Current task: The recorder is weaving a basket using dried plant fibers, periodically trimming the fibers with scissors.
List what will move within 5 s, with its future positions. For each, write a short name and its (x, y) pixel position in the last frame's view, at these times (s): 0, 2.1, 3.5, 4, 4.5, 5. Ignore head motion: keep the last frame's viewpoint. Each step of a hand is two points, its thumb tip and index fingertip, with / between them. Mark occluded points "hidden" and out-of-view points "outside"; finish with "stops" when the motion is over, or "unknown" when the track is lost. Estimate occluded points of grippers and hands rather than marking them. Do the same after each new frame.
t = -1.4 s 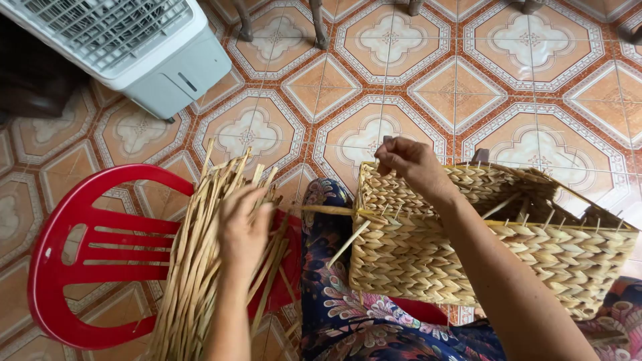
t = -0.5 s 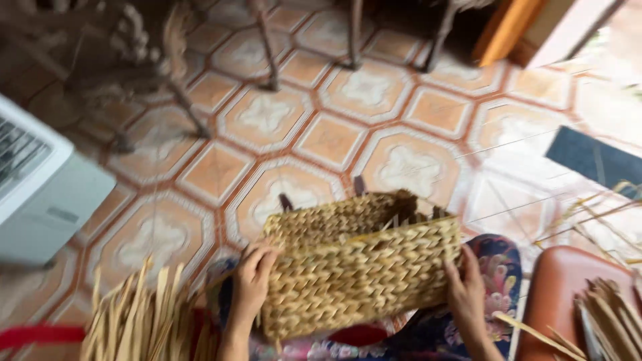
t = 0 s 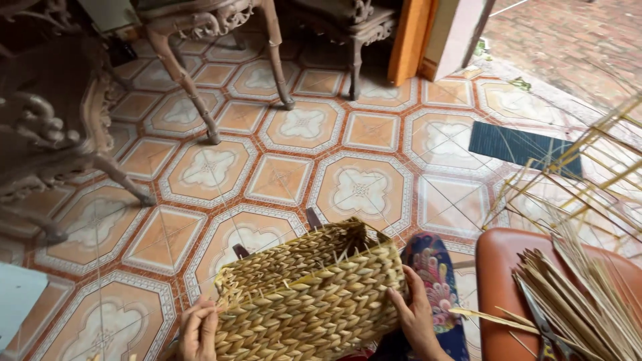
woven rectangular basket: (309, 296) (301, 280) (291, 291) (292, 290) (291, 290) (286, 292)
large metal scissors: (545, 333) (448, 292) (241, 290) (235, 295) (226, 295) (214, 302)
left hand: (212, 314)/(218, 309) (210, 296)/(206, 292) (206, 305)/(193, 292) (209, 304)/(196, 292) (207, 305)/(188, 291) (207, 305)/(151, 298)
right hand: (392, 289)/(404, 266) (463, 287)/(444, 254) (295, 288)/(278, 260) (290, 288)/(272, 264) (284, 299)/(269, 261) (273, 304)/(257, 269)

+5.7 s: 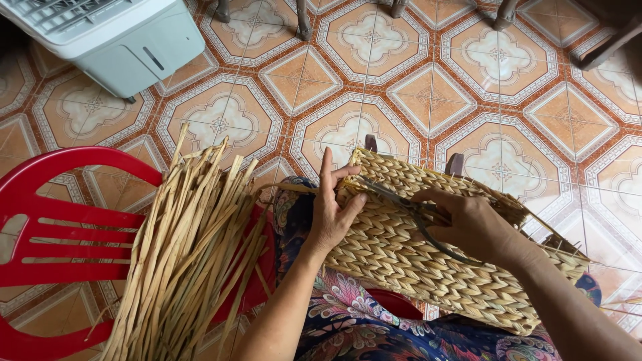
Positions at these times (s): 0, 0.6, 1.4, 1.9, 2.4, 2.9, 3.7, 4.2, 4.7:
large metal scissors: (416, 211) (411, 204) (614, 280) (605, 266) (611, 267) (586, 257) (572, 257) (559, 243) (549, 245)
left hand: (365, 194)/(326, 151) (362, 192)/(320, 149) (355, 192)/(332, 153) stops
right hand: (417, 232)/(414, 198) (397, 232)/(402, 192) (613, 313)/(609, 278) (582, 290)/(576, 254) (596, 298)/(591, 257) (572, 288)/(564, 248) (558, 287)/(553, 244) (535, 273)/(534, 227) (537, 270)/(533, 232)

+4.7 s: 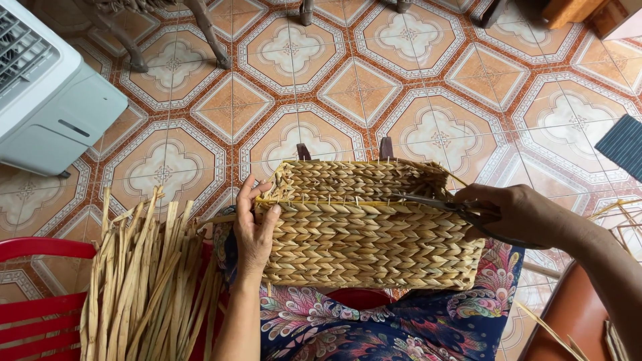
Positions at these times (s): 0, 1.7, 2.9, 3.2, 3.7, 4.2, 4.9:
large metal scissors: (459, 209) hidden hidden (632, 351) stops
left hand: (276, 206)/(253, 176) (292, 200)/(282, 185) (293, 200)/(287, 192) (285, 200)/(280, 183) (400, 202)/(382, 202) (396, 203)/(376, 208) (398, 205)/(382, 206)

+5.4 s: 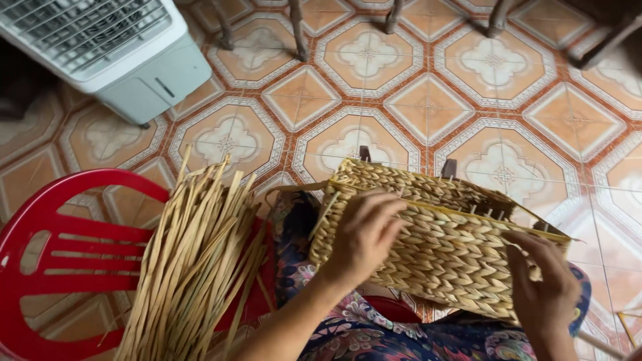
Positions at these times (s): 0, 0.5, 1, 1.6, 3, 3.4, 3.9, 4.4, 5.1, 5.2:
woven rectangular basket: (436, 241) (429, 238) (430, 233) (394, 254) (431, 267) (433, 270) (446, 273) (426, 273) stops
long dried fiber strand: (296, 188) (261, 195) (269, 185) (417, 251) (394, 297) (500, 292) (510, 297) (613, 356) (637, 359) outside
left hand: (404, 221)/(398, 203) (322, 192)/(317, 190) (328, 181)/(330, 179) (304, 205)/(322, 183) (484, 296)/(510, 279) (486, 317)/(488, 300) (514, 313)/(514, 300) (638, 297)/outside (517, 299)/(499, 273) (518, 292)/(501, 274)
right hand: (509, 244)/(509, 234) (341, 184)/(339, 171) (325, 186)/(338, 180) (531, 240)/(535, 242) (525, 283)/(510, 272) (546, 297)/(538, 265) (553, 303)/(550, 281) (546, 297)/(538, 276) (579, 313)/(574, 296) (583, 312)/(576, 298)

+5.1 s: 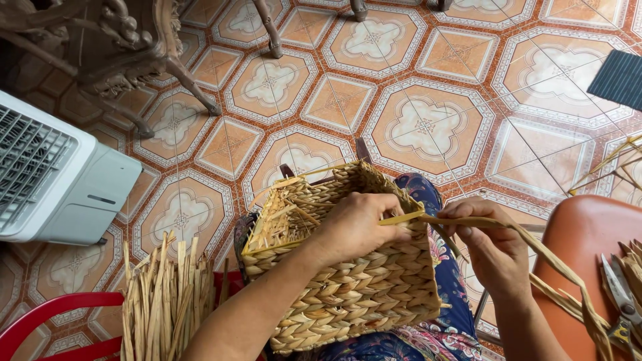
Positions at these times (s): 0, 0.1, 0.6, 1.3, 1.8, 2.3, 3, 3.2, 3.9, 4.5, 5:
woven rectangular basket: (341, 256) (339, 256) (339, 254) (336, 257) (325, 261) (323, 250) (324, 248) (323, 249) (323, 248) (315, 247) (348, 187)
long dried fiber strand: (532, 244) (537, 237) (527, 250) (436, 313) (360, 281) (364, 307) (357, 309) (353, 317) (355, 310) (414, 300) (426, 251)
left hand: (410, 242)/(395, 226) (408, 236)/(396, 226) (395, 211)/(399, 209) (432, 210)/(402, 219) (374, 198)/(360, 211) (364, 246)/(362, 256) (364, 267)/(360, 255) (376, 275)/(362, 258) (358, 246)/(363, 250) (368, 235)/(357, 246) (346, 232)/(345, 237)
right hand: (465, 229)/(457, 216) (467, 226)/(459, 217) (472, 237)/(462, 223) (412, 301)/(411, 285) (421, 284)/(428, 251) (391, 269)/(389, 255) (395, 271)/(393, 259) (399, 271)/(396, 254) (382, 294)/(374, 276) (390, 285)/(394, 270) (379, 240)/(376, 236)

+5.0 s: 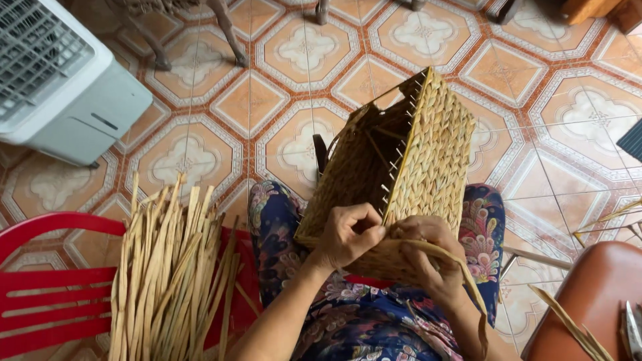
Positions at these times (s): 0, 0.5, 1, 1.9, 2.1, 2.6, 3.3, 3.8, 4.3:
woven rectangular basket: (393, 180) (385, 176) (380, 170) (383, 169) (384, 168) (383, 168) (382, 169) (389, 168) (392, 168)
long dried fiber strand: (456, 263) (431, 270) (409, 282) (407, 299) (378, 294) (370, 290) (364, 271) (372, 278) (368, 263)
left hand: (382, 227)/(377, 231) (364, 221)/(364, 226) (353, 248)/(354, 249) (359, 249)/(357, 253) (360, 251)/(361, 252) (346, 248)/(360, 249) (354, 251)/(359, 248) (346, 250)/(357, 245) (339, 212)/(345, 210)
right hand: (413, 242)/(412, 237) (390, 256)/(394, 249) (371, 272)/(372, 266) (414, 229)/(391, 220) (375, 251)/(367, 241) (361, 257)/(366, 248) (361, 276)/(360, 250) (376, 265)/(382, 256) (378, 266)/(383, 262)

